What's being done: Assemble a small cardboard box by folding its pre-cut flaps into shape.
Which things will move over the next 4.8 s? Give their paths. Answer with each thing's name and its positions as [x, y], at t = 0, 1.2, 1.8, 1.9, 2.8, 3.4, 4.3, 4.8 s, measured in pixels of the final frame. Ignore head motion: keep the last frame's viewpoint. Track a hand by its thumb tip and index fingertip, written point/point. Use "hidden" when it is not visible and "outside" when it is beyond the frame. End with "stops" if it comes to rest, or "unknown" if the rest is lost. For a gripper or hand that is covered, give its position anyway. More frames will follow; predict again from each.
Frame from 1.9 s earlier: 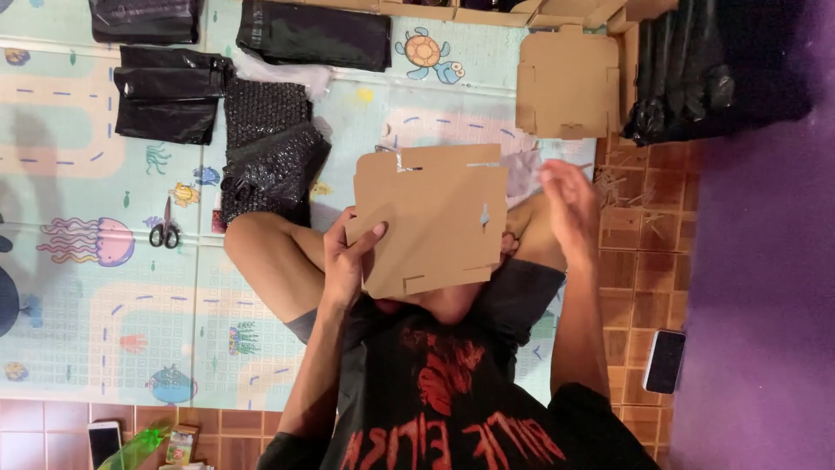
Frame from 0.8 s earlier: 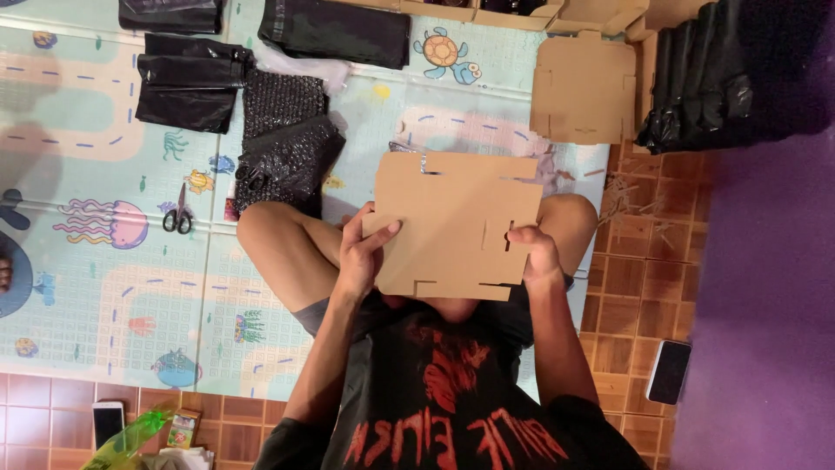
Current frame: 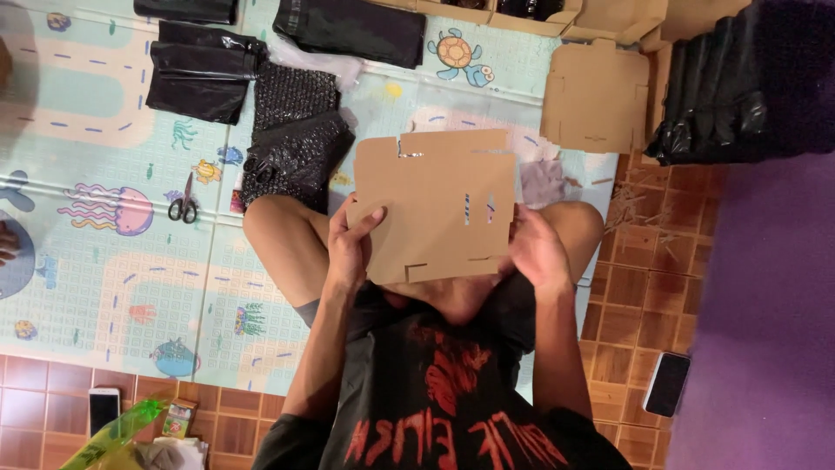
pre-cut brown cardboard box blank: [434, 206] [469, 225] [458, 257] [456, 256] [453, 263] [454, 284] [445, 274] [437, 274]
left hand: [384, 208]/[377, 206] [390, 213]/[397, 194] [432, 234]/[423, 214] [430, 232]/[420, 214] [416, 220]/[414, 211] [420, 240]/[422, 209] [419, 237]/[418, 207] [418, 226]/[419, 238]
right hand: [524, 203]/[507, 199] [517, 197]/[528, 201] [487, 232]/[488, 205] [485, 231]/[487, 203] [488, 219]/[493, 209] [477, 256]/[475, 226] [508, 197]/[486, 203] [469, 234]/[472, 236]

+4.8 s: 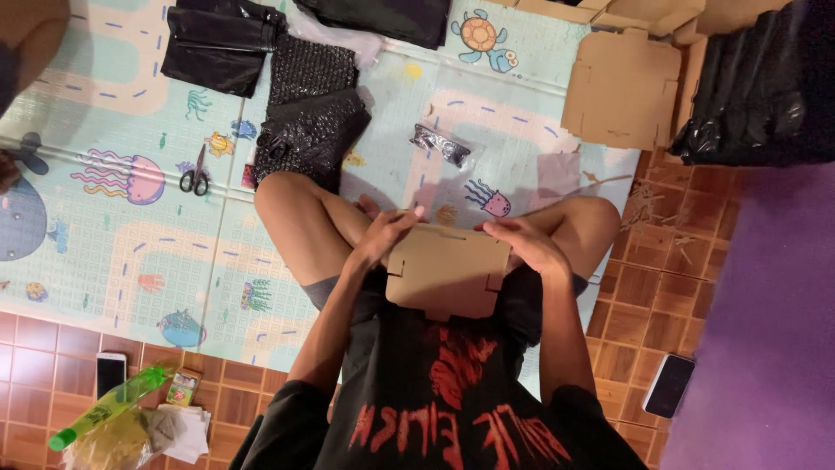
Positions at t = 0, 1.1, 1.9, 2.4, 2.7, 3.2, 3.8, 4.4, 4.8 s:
left hand: [429, 213]/[428, 225] [428, 224]/[424, 205] [428, 236]/[428, 209] [420, 236]/[414, 227] [427, 229]/[420, 213] [433, 224]/[423, 212] [437, 242]/[424, 207] [429, 262]/[424, 211] [428, 258]/[424, 228]
right hand: [480, 224]/[482, 226] [479, 232]/[480, 222] [478, 233]/[481, 210] [473, 243]/[477, 247] [470, 240]/[475, 244] [474, 235]/[474, 209] [443, 274]/[459, 229] [436, 278]/[456, 231] [435, 280]/[456, 235]

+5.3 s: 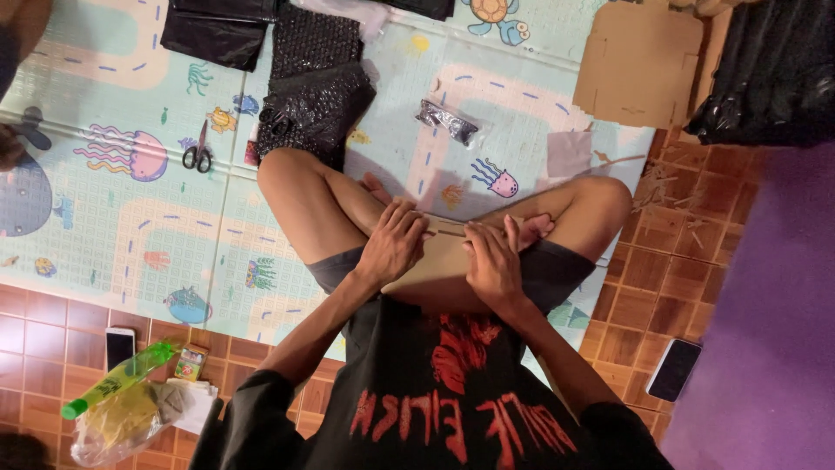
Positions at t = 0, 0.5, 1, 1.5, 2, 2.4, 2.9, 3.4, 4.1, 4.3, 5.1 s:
left hand: [431, 233]/[426, 223] [439, 233]/[439, 214] [429, 222]/[417, 188] [428, 236]/[428, 218] [430, 242]/[427, 222] [424, 245]/[423, 227] [426, 239]/[413, 186] [423, 232]/[421, 187] [427, 217]/[419, 224] [423, 213]/[414, 217] [429, 216]/[413, 217]
right hand: [462, 243]/[465, 227] [473, 248]/[475, 243] [473, 238]/[479, 203] [464, 238]/[472, 241] [465, 232]/[468, 242] [449, 255]/[456, 241] [457, 261]/[461, 224] [465, 238]/[470, 235] [468, 224]/[466, 205] [464, 231]/[463, 213] [470, 222]/[467, 205]

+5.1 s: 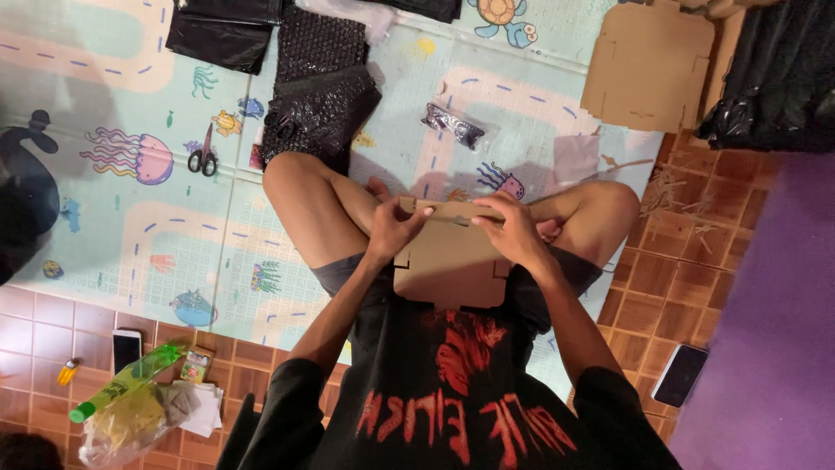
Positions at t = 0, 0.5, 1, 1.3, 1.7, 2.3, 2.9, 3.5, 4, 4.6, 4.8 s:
pre-cut brown cardboard box blank: [451, 255] [453, 251] [453, 222] [455, 225] [450, 251] [451, 249] [456, 254] [454, 260] [453, 254] stops
left hand: [433, 214]/[416, 214] [407, 198]/[410, 206] [409, 201]/[411, 179] [396, 206]/[412, 193] [415, 224]/[414, 212] [420, 236]/[411, 212] [408, 218]/[403, 212] [410, 231]/[402, 241] [397, 221]/[394, 235] [410, 224]/[411, 216] [406, 228]/[409, 221]
right hand: [474, 219]/[472, 202] [515, 195]/[511, 180] [507, 204]/[514, 186] [514, 203]/[510, 194] [499, 226]/[502, 217] [498, 245]/[498, 216] [509, 219]/[515, 203] [507, 241]/[511, 242] [517, 223]/[524, 250] [515, 232]/[525, 220] [510, 238]/[510, 225]

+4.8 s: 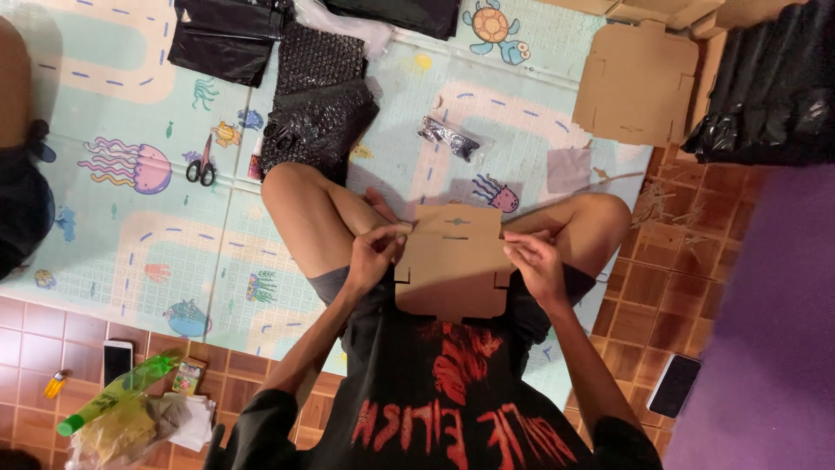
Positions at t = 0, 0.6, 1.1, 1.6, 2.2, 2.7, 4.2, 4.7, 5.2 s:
pre-cut brown cardboard box blank: [453, 261] [452, 211] [445, 196] [438, 202] [454, 212] [457, 217] [450, 208] stops
left hand: [404, 238]/[407, 232] [391, 214]/[376, 191] [385, 199]/[377, 179] [401, 231]/[390, 196] [402, 216]/[408, 196] [409, 222]/[414, 214] [399, 212]/[391, 187] [400, 228]/[403, 191] [399, 208]/[396, 203]
right hand: [506, 249]/[506, 236] [518, 245]/[508, 224] [490, 241]/[489, 218] [503, 224]/[500, 207] [501, 219]/[504, 194] [508, 222]/[512, 213] [493, 223]/[506, 203] [520, 228]/[516, 189] [524, 207]/[511, 197]

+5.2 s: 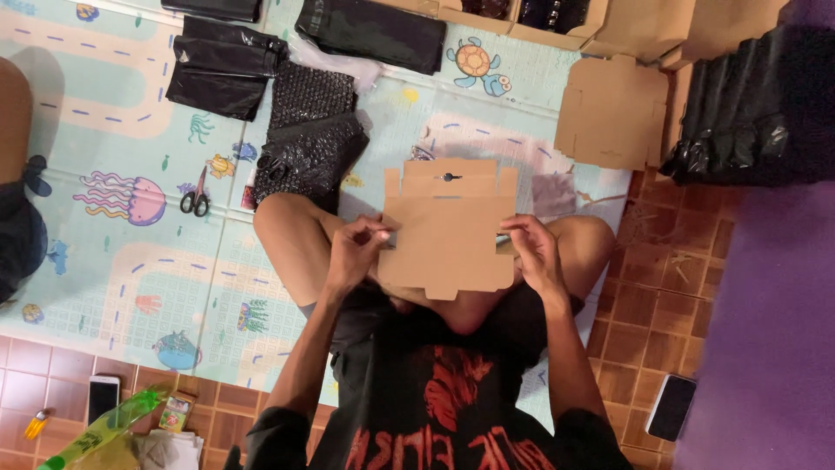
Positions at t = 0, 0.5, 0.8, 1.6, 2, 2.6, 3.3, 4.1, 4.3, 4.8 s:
pre-cut brown cardboard box blank: [447, 227] [438, 223] [440, 235] [441, 226] [440, 222] [440, 225] [460, 212] [450, 211] [456, 228] [449, 235]
left hand: [393, 231]/[391, 226] [383, 225]/[387, 225] [386, 224]/[388, 234] [393, 234]/[378, 204] [387, 225]/[384, 204] [381, 240]/[388, 201] [371, 204]/[389, 195] [390, 221]/[394, 212] [403, 232]/[401, 227] [403, 230]/[403, 244]
right hand: [514, 227]/[501, 218] [505, 230]/[505, 209] [501, 228]/[498, 228] [499, 247]/[521, 199] [496, 231]/[488, 216] [519, 227]/[500, 232] [523, 222]/[515, 210] [510, 225]/[510, 222] [501, 230]/[507, 233] [493, 230]/[501, 254]

